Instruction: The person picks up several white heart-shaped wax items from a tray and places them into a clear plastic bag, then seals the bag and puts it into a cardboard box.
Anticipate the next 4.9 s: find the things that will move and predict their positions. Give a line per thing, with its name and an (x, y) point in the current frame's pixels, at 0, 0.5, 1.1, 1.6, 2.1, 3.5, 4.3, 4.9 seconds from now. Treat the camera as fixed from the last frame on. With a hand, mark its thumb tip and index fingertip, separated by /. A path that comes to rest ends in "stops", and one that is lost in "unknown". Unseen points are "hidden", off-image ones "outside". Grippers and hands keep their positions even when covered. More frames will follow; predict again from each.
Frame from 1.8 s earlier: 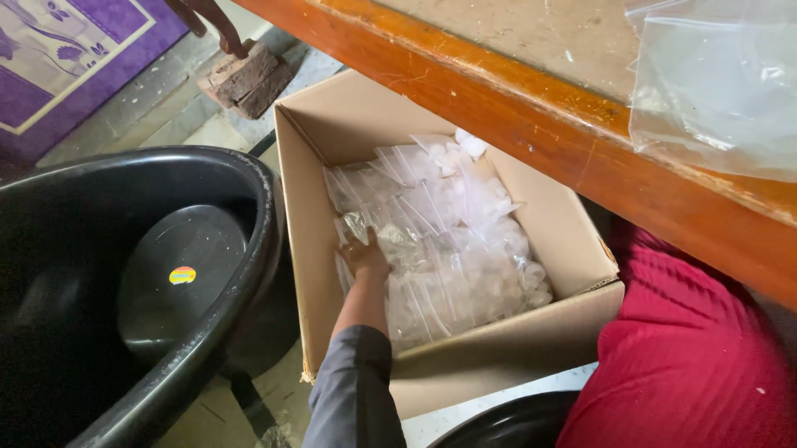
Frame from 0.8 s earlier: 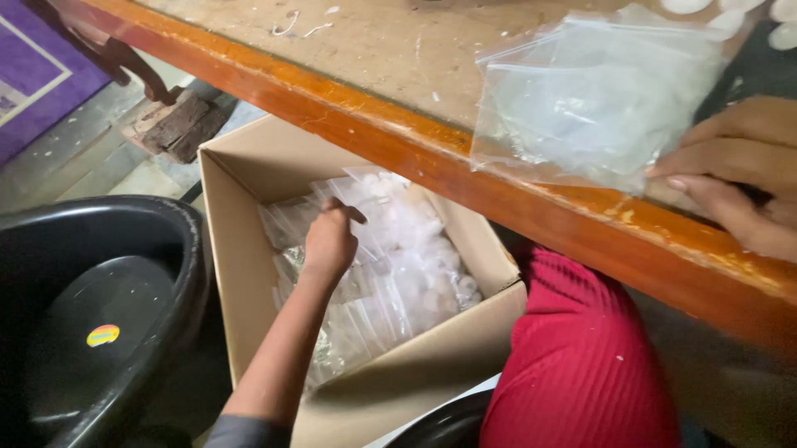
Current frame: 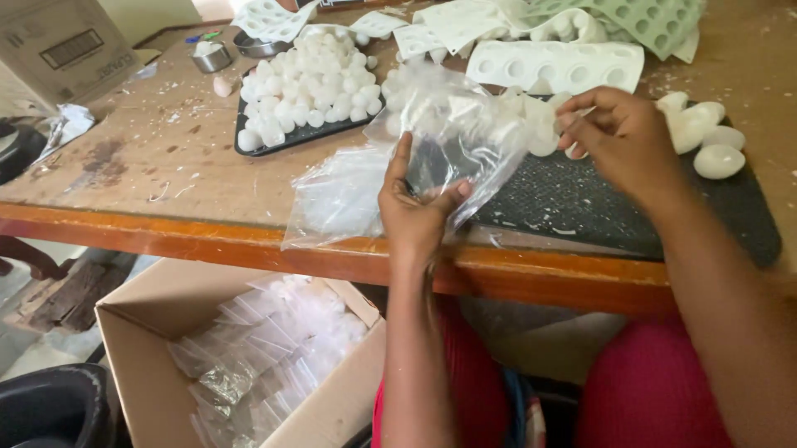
clear zip bag: (455, 139) (497, 138) (507, 148) (503, 157) (527, 177) (480, 156) (471, 163) (473, 164)
white wax piece: hidden (604, 125) (604, 125) (604, 125) (604, 125) (557, 138) (534, 141) (502, 158)
left hand: (469, 192)/(414, 133) (529, 179)/(443, 139) (565, 175)/(542, 147) (482, 152)/(476, 146) (509, 167)/(504, 164) (493, 173)/(504, 144) (506, 185)/(500, 143) (494, 190)/(494, 142)
right hand: (570, 121)/(560, 120) (542, 165)/(537, 169) (548, 162)/(549, 176) (541, 183)/(549, 195) (557, 203)/(556, 216) (559, 171)/(557, 152) (528, 165)/(536, 131) (542, 152)/(532, 127)

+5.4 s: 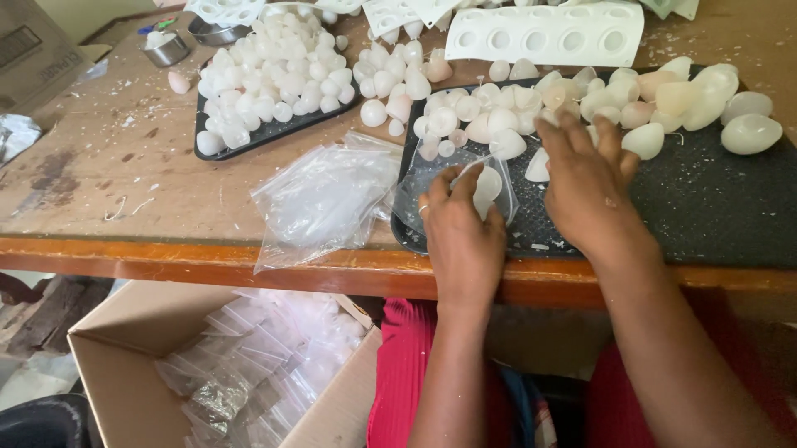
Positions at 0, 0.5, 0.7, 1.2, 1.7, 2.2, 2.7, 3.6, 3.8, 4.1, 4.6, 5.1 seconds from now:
clear zip bag: (455, 187) (452, 182) (454, 187) (458, 188) (456, 180) (448, 176) (455, 195) (529, 224) (566, 263) (571, 229) (538, 233) (553, 262)
white wax piece: (539, 165) (494, 182) (479, 195) hidden hidden hidden hidden hidden hidden hidden hidden hidden
white wax piece: (594, 134) (594, 137) (594, 137) (594, 137) (537, 167) (471, 201) hidden hidden hidden hidden hidden hidden
left hand: (488, 210)/(474, 163) (468, 224)/(475, 164) (466, 219)/(471, 161) (464, 236)/(486, 191) (450, 222)/(465, 197) (436, 232)/(446, 184) (439, 227)/(449, 163) (443, 225)/(457, 212) (421, 213)/(434, 197) (525, 224)/(512, 193) (481, 187)/(486, 181) (529, 209)/(525, 200)
right hand: (566, 175)/(542, 123) (498, 199)/(508, 156) (492, 216)/(490, 190) (575, 166)/(582, 126) (587, 182)/(581, 155) (452, 213)/(465, 173) (515, 197)/(473, 180) (624, 172)/(607, 169) (621, 164)/(619, 164) (631, 146)/(630, 142) (620, 158)/(636, 115) (556, 211)/(563, 197)

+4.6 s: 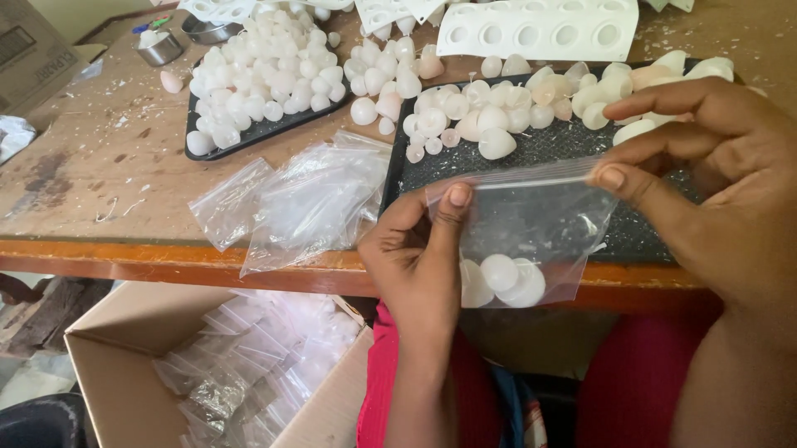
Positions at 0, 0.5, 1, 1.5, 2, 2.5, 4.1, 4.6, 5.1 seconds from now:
clear zip bag: (523, 234) (538, 264) (539, 265) (538, 268) (529, 272) (504, 263) (313, 394) (337, 377) hidden
left hand: (465, 189)/(470, 182) (514, 210)/(510, 201) (501, 204)/(509, 209) (515, 216)/(514, 207) (497, 219)/(497, 219) (451, 211)/(451, 211) (313, 354)/(312, 360) (295, 366)/(282, 357) (318, 302)/(312, 279)
right hand: (604, 157)/(619, 114) (540, 212)/(547, 197) (540, 212)/(545, 206) (540, 220)/(547, 205) (544, 228)/(549, 217) (546, 228)/(550, 219) unknown

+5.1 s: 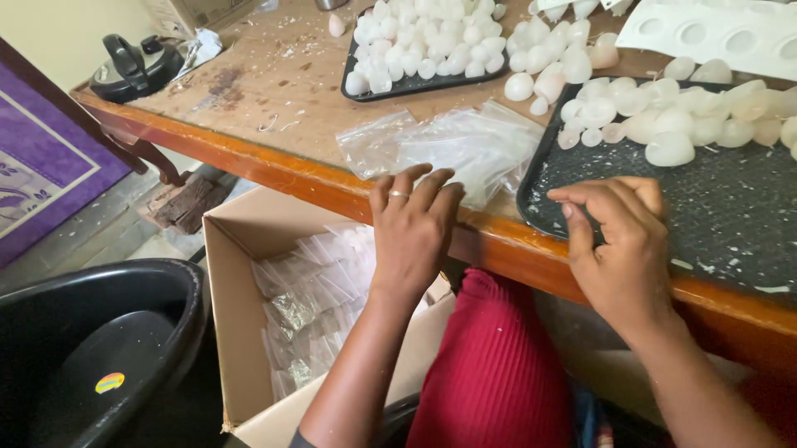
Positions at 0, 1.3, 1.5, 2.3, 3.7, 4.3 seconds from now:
clear zip bag: hidden (582, 181) (599, 173) (617, 175) (593, 160) (557, 149)
white wax piece: (670, 151) (670, 151) (670, 151) (670, 151) (677, 125) (638, 181)
white wax piece: (673, 123) (673, 123) (673, 123) (673, 123) hidden (619, 154)
left hand: (453, 206)/(457, 181) (490, 147)/(493, 143) (527, 144)/(492, 127) (605, 167)/(597, 141) (594, 194)/(602, 159) (591, 202)/(590, 143)
right hand: (569, 205)/(558, 195) (651, 219)/(643, 189) (637, 213)/(634, 192) (616, 227)/(624, 239) (664, 156)/(688, 105) (657, 168)/(614, 129)

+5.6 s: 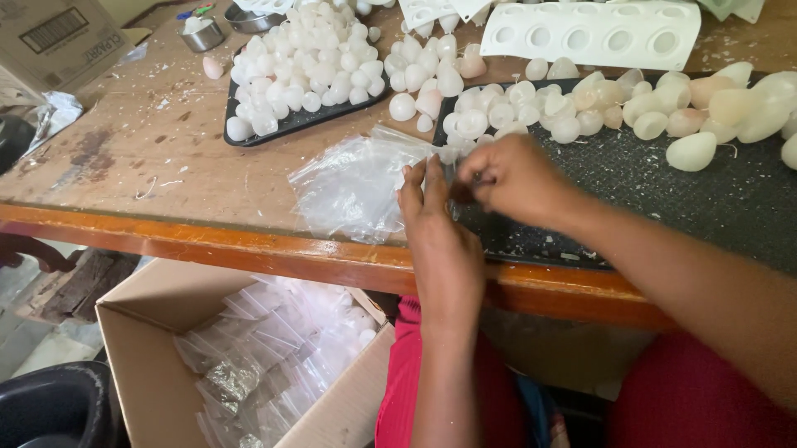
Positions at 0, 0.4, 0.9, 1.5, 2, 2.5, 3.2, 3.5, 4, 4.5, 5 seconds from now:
clear zip bag: (417, 174) (420, 175) (423, 178) (423, 177) (413, 178) (409, 176) (411, 181) (476, 193) (532, 226) (534, 227) (525, 227)
small white wax piece: hidden hidden (481, 147) (469, 152) (444, 165) hidden hidden hidden hidden hidden hidden
left hand: (444, 227)/(434, 160) (442, 211)/(434, 167) (457, 205)/(436, 166) (457, 207)/(436, 163) (455, 207)/(436, 165) (451, 200)/(432, 181) (393, 204)/(396, 175) (417, 217)/(417, 175) (460, 225)/(472, 205) (448, 224)/(462, 207) (446, 209)/(420, 181)
right hand: (471, 199)/(463, 188) (478, 167)/(455, 141) (492, 163)/(479, 141) (480, 162)/(477, 142) (466, 198)/(447, 181) (476, 178)/(443, 174) (459, 163)/(460, 170) (533, 139)/(530, 152) (602, 214)/(602, 211) (606, 200)/(621, 174) (595, 189)/(639, 130)

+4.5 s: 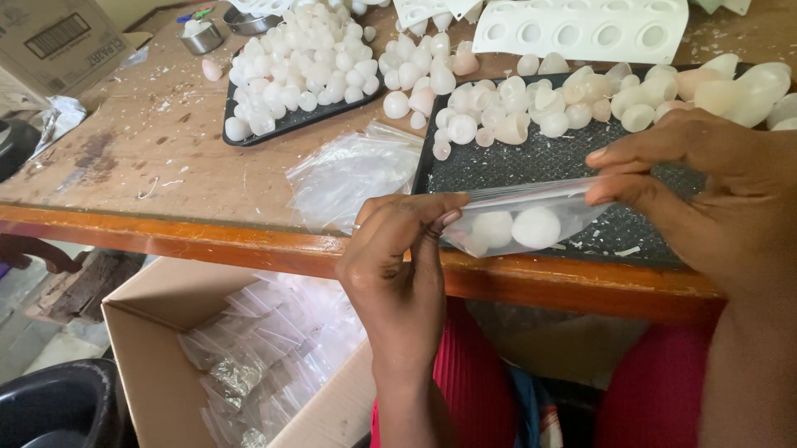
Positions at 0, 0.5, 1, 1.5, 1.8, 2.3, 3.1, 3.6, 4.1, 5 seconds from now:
clear zip bag: (523, 218) (514, 218) (503, 220) (508, 219) (513, 216) (504, 217) (510, 219) (509, 217) (518, 220) (531, 228)
left hand: (440, 217)/(452, 199) (440, 202)/(413, 175) (455, 206)/(435, 169) (454, 205)/(433, 173) (459, 208)/(426, 180) (427, 202)/(396, 179) (453, 213)/(439, 204) (497, 215)/(482, 189) (478, 216)/(476, 206) (507, 225)/(505, 212)
right hand: (593, 191)/(606, 166) (579, 180)/(620, 123) (495, 205)/(503, 191) (541, 199)/(553, 189) (537, 198)/(552, 184) (562, 195)/(582, 175) (570, 189)/(585, 182) (552, 200)/(569, 182) (557, 198)/(579, 184) (532, 213)/(547, 196)

